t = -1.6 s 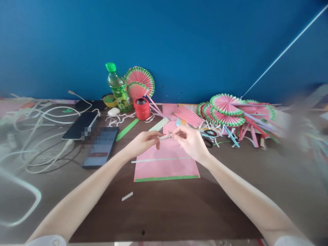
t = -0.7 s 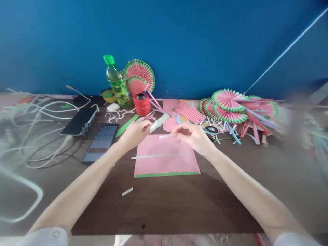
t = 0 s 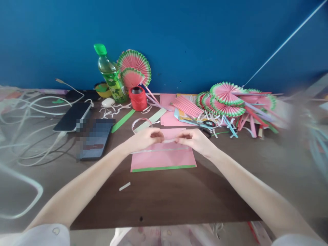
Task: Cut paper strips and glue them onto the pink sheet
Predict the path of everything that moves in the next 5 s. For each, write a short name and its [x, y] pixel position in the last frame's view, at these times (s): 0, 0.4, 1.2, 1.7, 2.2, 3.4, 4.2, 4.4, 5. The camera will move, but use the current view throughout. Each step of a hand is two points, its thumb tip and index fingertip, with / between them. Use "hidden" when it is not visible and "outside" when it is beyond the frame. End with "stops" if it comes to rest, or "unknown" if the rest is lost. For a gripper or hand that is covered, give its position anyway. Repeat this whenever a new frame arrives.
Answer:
long narrow pale green paper strip: [158, 150] [165, 150] [167, 150] [168, 150] [168, 149] [170, 147] [171, 148] [169, 145] [160, 145]
short piece of white tape: [170, 141] [171, 148] [172, 149] [173, 149] [173, 149] [176, 146] [175, 147] [176, 145] [178, 138]
left hand: [164, 139]/[163, 141] [164, 146]/[163, 150] [164, 147]/[163, 152] [164, 148]/[163, 152] [164, 148]/[164, 151] [171, 146]/[171, 151] [169, 147]/[170, 153] [168, 148]/[172, 149] [170, 144]/[167, 148]
right hand: [174, 141]/[174, 142] [177, 146]/[178, 150] [178, 147]/[184, 151] [179, 147]/[183, 151] [179, 147]/[183, 150] [181, 143]/[185, 148] [178, 146]/[182, 151] [181, 144]/[184, 150] [187, 127]/[185, 129]

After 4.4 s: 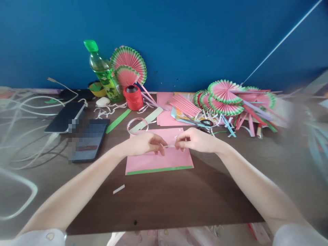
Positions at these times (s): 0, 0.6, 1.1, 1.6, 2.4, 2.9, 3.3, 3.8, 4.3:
long narrow pale green paper strip: [164, 147] [155, 147] [161, 146] [161, 146] [161, 147] [164, 146] [143, 149] [145, 149] [153, 149]
short piece of white tape: [171, 146] [174, 139] hidden hidden hidden [173, 142] [190, 132] [201, 130] hidden
left hand: [163, 149]/[167, 150] [165, 145]/[162, 149] [167, 147]/[169, 151] [168, 146]/[168, 151] [167, 148]/[168, 151] [165, 147]/[166, 150] [159, 147]/[159, 150] [154, 148]/[160, 148] [159, 149]/[165, 150]
right hand: [176, 145]/[179, 152] [183, 127]/[181, 130] [173, 146]/[173, 151] [175, 145]/[174, 150] [176, 147]/[175, 152] [179, 143]/[179, 149] [198, 134]/[201, 139] [205, 124]/[204, 128] [170, 158]/[167, 141]

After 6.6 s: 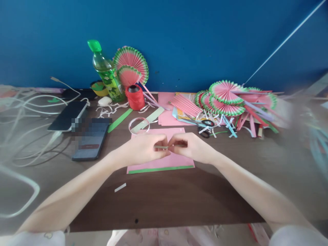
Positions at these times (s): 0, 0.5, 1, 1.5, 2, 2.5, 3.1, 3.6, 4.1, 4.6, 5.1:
thin roll of double-sided tape: [139, 126] [139, 126] [139, 126] [139, 126] [139, 126] [139, 126] [139, 126] [147, 125] [159, 130] [159, 131] [162, 136]
long narrow pale green paper strip: [163, 147] [168, 147] [168, 146] [169, 146] [167, 145] [162, 146] [154, 150] stops
left hand: [168, 152]/[161, 152] [166, 149]/[163, 153] [165, 148]/[162, 152] [164, 147]/[160, 151] [157, 146]/[159, 147] [146, 150]/[143, 154] [138, 135]/[135, 138] [145, 132]/[143, 133] [164, 138]/[160, 137] [166, 141]/[166, 139] [169, 139]/[170, 142]
right hand: [172, 150]/[171, 152] [175, 154]/[171, 149] [176, 149]/[173, 147] [179, 146]/[178, 148] [185, 146]/[176, 146] [185, 146]/[180, 147] [181, 149]/[182, 150] [178, 136]/[176, 137] [175, 138]/[165, 126] [175, 139]/[167, 135] [173, 137]/[173, 139]

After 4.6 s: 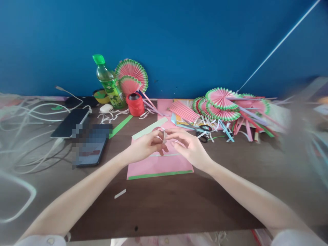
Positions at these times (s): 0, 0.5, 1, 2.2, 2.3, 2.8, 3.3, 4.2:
thin roll of double-sided tape: [158, 137] [161, 141] [161, 141] [153, 138] [150, 137] stops
long narrow pale green paper strip: [156, 155] [156, 155] [156, 155] [156, 155] [156, 155] [156, 155] [162, 156] [163, 155]
short piece of white tape: hidden hidden hidden [173, 135] [174, 139] [171, 148] [172, 155] [170, 155]
left hand: [165, 146]/[165, 144] [168, 144]/[170, 148] [166, 143]/[166, 147] [159, 136]/[159, 140] [156, 137]/[155, 140] [157, 141]/[156, 141] [163, 152]/[164, 150] [161, 152]/[163, 155]
right hand: [173, 144]/[166, 141] [172, 142]/[172, 144] [175, 140]/[167, 138] [176, 139]/[175, 137] [179, 142]/[176, 138] [180, 153]/[172, 150] [187, 152]/[178, 146] [185, 154]/[179, 147]

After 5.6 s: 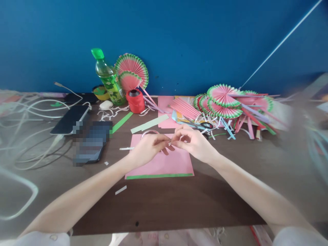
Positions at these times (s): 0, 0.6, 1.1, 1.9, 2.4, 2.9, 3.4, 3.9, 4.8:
left hand: [169, 143]/[173, 148] [170, 144]/[175, 146] [170, 145]/[174, 149] [168, 139]/[170, 146] [169, 143]/[172, 151] [171, 146]/[173, 152] [169, 144]/[170, 151] [166, 147]/[168, 154] [167, 147]/[168, 154]
right hand: [172, 142]/[172, 145] [172, 141]/[173, 143] [172, 141]/[173, 144] [179, 133]/[174, 131] [173, 140]/[176, 146] [172, 141]/[176, 148] [177, 136]/[177, 140] [176, 145]/[175, 150] [176, 145]/[173, 151]

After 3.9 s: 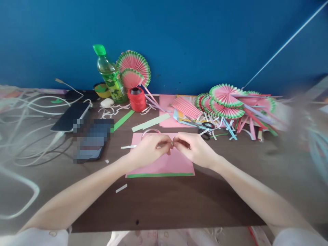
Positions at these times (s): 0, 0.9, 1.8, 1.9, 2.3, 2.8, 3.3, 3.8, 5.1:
long narrow pale green paper strip: [147, 145] [147, 145] [162, 143] [162, 143] [165, 143] [166, 144] [157, 145] [154, 146] [163, 145]
left hand: [168, 146]/[169, 153] [169, 146]/[169, 153] [170, 144]/[169, 150] [170, 143]/[169, 150] [170, 143]/[171, 150] [171, 144]/[172, 151] [172, 144]/[173, 151] [174, 146]/[173, 155] [161, 148]/[162, 153]
right hand: [177, 144]/[176, 149] [178, 144]/[175, 150] [193, 128]/[193, 132] [192, 128]/[188, 128] [180, 145]/[179, 140] [177, 145]/[179, 144] [178, 141]/[178, 138] [174, 148]/[174, 140] [191, 136]/[188, 137]

